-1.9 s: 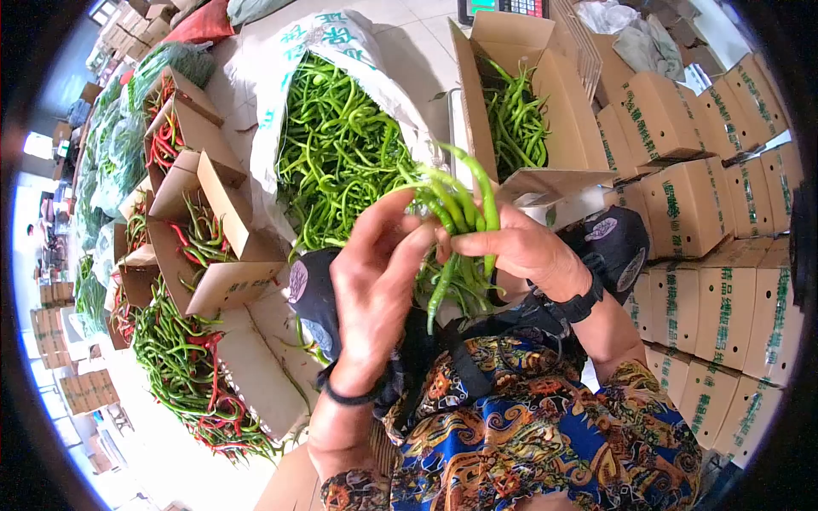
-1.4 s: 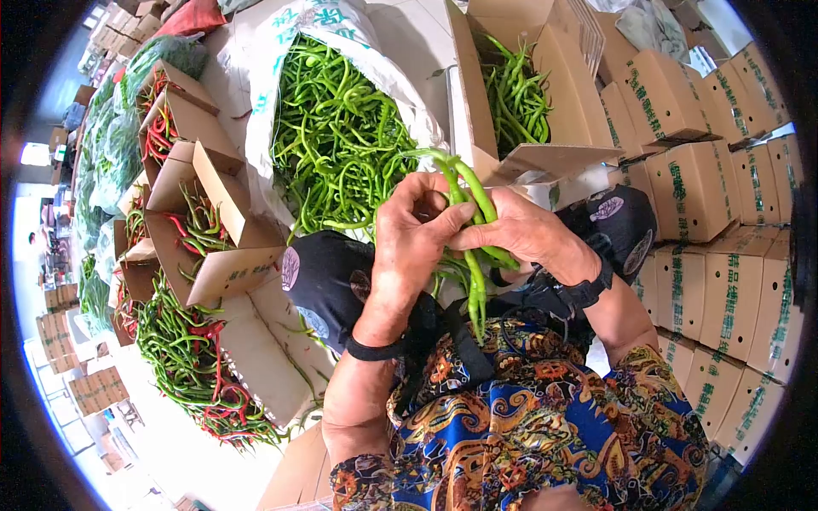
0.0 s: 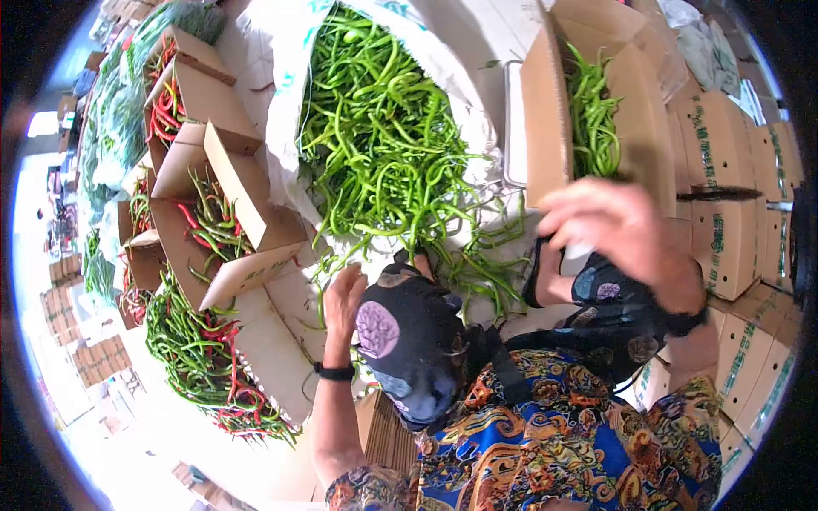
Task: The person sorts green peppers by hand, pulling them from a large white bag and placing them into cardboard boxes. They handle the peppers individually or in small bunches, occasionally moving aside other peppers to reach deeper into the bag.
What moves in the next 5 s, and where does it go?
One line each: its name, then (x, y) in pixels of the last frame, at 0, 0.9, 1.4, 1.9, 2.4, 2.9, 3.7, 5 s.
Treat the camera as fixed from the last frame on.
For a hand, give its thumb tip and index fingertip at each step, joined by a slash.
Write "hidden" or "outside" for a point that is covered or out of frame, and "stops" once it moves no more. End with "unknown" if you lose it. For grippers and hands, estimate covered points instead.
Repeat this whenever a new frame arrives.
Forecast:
handful of green peppers: hidden hidden hidden hidden hidden (400, 181) (307, 156) (461, 341)
left hand: (361, 281)/(357, 269) (388, 172)/(384, 141) (383, 174)/(375, 136) (399, 167)/(379, 145) (405, 176)/(374, 165) (408, 182)/(376, 167) (320, 171)/(306, 147) (445, 352)/(466, 273)
right hand: (565, 221)/(546, 209) (447, 180)/(449, 180) (430, 167)/(428, 172) (415, 172)/(408, 173) (413, 178)/(408, 168) (407, 195)/(398, 190) (445, 164)/(447, 154) (485, 236)/(450, 207)

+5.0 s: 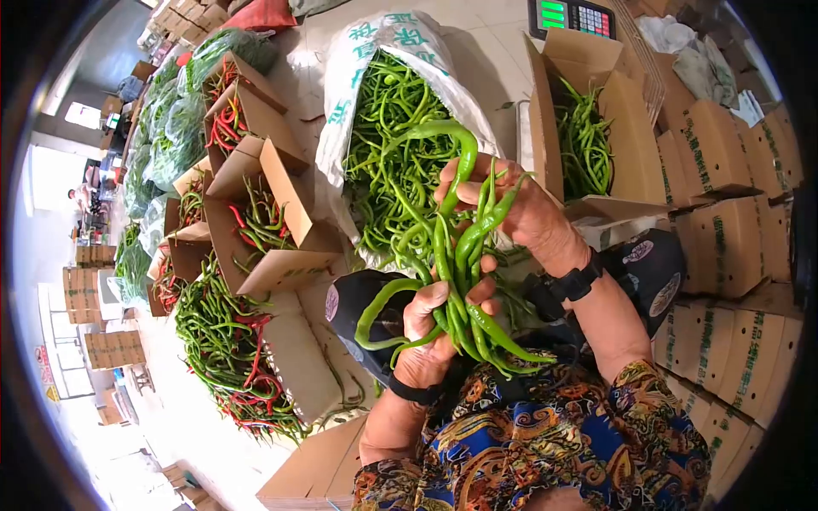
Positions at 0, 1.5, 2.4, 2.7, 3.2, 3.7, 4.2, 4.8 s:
handful of green peppers: (454, 287) (438, 263) (451, 265) (456, 268) (447, 265) (447, 262) (460, 269) (463, 261)
small bunch of green peppers: hidden hidden (482, 230) (483, 223) (517, 195) (537, 185) (571, 164) (545, 239)
left hand: (439, 290)/(460, 237) (445, 252)/(442, 215) (453, 248)/(465, 223) (455, 246)/(463, 223) (434, 244)/(447, 234) (439, 244)/(447, 233) (442, 244)/(452, 231) (466, 246)/(476, 234)
right hand: (463, 190)/(444, 179) (472, 286)/(476, 250) (472, 254)/(467, 241) (474, 254)/(466, 238) (516, 202)/(503, 205) (550, 197)/(526, 199) (570, 188)/(555, 159) (546, 244)/(531, 223)

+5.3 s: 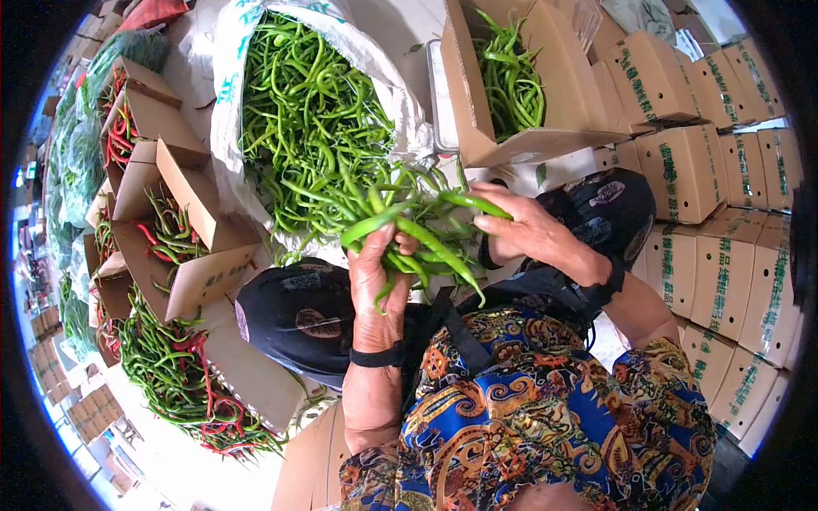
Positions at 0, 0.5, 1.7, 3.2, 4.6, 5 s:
handful of green peppers: (390, 230) (407, 237) (411, 213) (434, 238) (572, 63) hidden
small bunch of green peppers: (470, 204) (547, 106) (514, 81) hidden hidden hidden
left hand: (386, 223)/(379, 210) (389, 218)/(396, 196) (429, 221)/(412, 183) (349, 206)/(370, 196) (319, 334)/(318, 328) (311, 243)/(311, 237)
right hand: (478, 217)/(467, 189) (558, 141)/(537, 132) (428, 194)/(426, 204) (438, 245)/(437, 244) (585, 44)/(564, 28) (403, 217)/(399, 210)

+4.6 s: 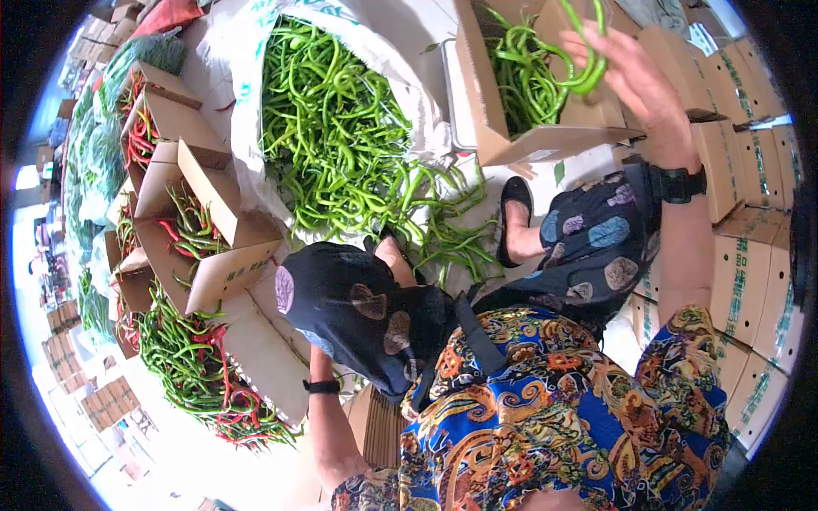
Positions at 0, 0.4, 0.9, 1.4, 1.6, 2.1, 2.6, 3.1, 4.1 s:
handful of long green peppers: hidden hidden hidden hidden hidden (339, 183) (342, 186) (272, 158) (271, 153)
left hand: (337, 331)/(336, 324) (330, 241)/(331, 235) (315, 194)/(296, 195) (331, 190)/(311, 196) (340, 187)/(324, 188) (351, 189)/(346, 181) (357, 196)/(354, 188) (288, 163)/(290, 151) (300, 149)/(293, 112)
right hand: (595, 37)/(574, 21) (418, 216)/(415, 209) (353, 172)/(354, 171) (362, 187)/(364, 169) (365, 190)/(365, 168) (368, 196)/(359, 186) (379, 187)/(374, 181) (391, 176)/(390, 161) (306, 115)/(297, 116)

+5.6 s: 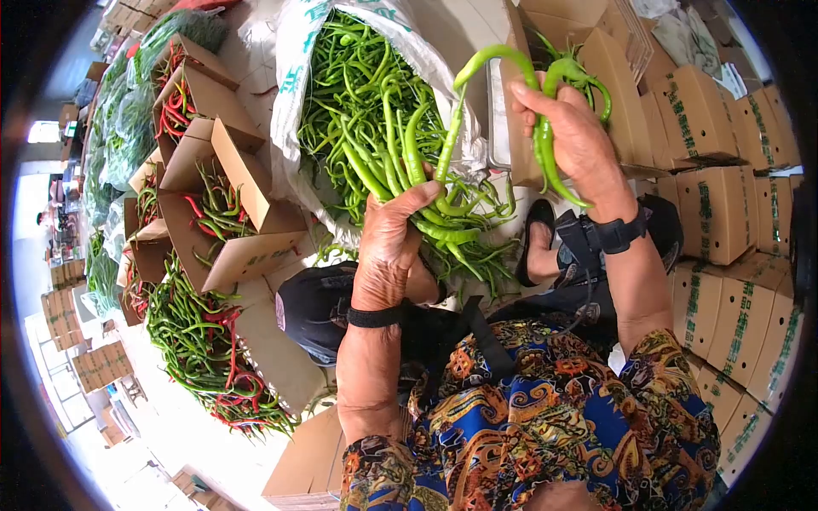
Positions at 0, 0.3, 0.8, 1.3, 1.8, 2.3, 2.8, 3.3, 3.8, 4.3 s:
handful of long green peppers: (409, 185) (410, 182) (406, 182) (388, 194) (377, 203) (401, 193) (416, 193) (435, 179) (441, 174) (445, 184)
bunch of curved green peppers: (543, 102) (465, 166) (464, 162) (492, 143) (511, 106) (543, 88) (635, 42) (580, 56) (565, 67) (565, 67)
left hand: (433, 188)/(422, 164) (437, 170)/(428, 149) (437, 171)/(429, 154) (406, 173)/(396, 150) (370, 192)/(369, 158) (419, 181)/(411, 160) (423, 178)/(418, 156) (445, 165)/(434, 147) (437, 163)/(438, 141) (425, 170)/(435, 161)
right hand: (510, 95)/(503, 96) (448, 188)/(437, 143) (453, 177)/(441, 147) (487, 142)/(474, 129) (514, 102)/(492, 84) (554, 83)/(521, 63) (637, 28)/(618, 19) (598, 46)/(597, 47) (485, 214)/(480, 175) (469, 172)/(445, 169)

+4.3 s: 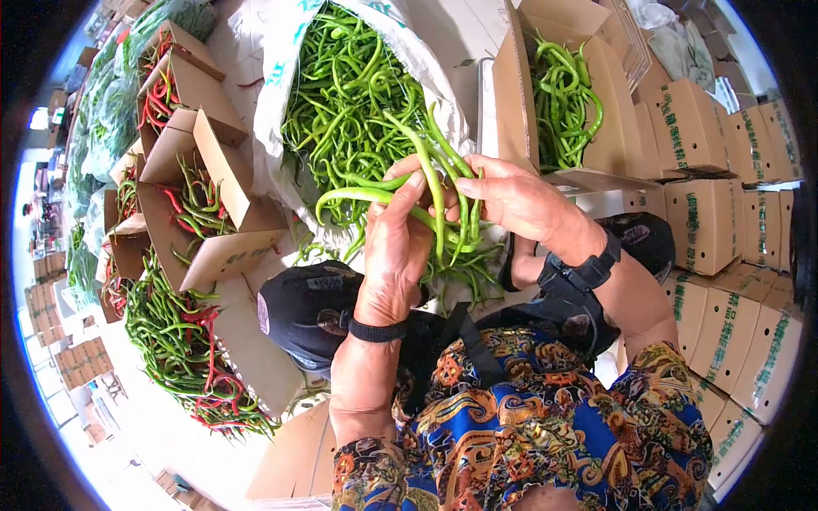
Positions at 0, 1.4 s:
handful of long green peppers: (437, 192) (543, 166)
left hand: (417, 176)/(428, 166) (231, 287)/(235, 267)
right hand: (464, 181)/(437, 175) (558, 137)/(528, 136)

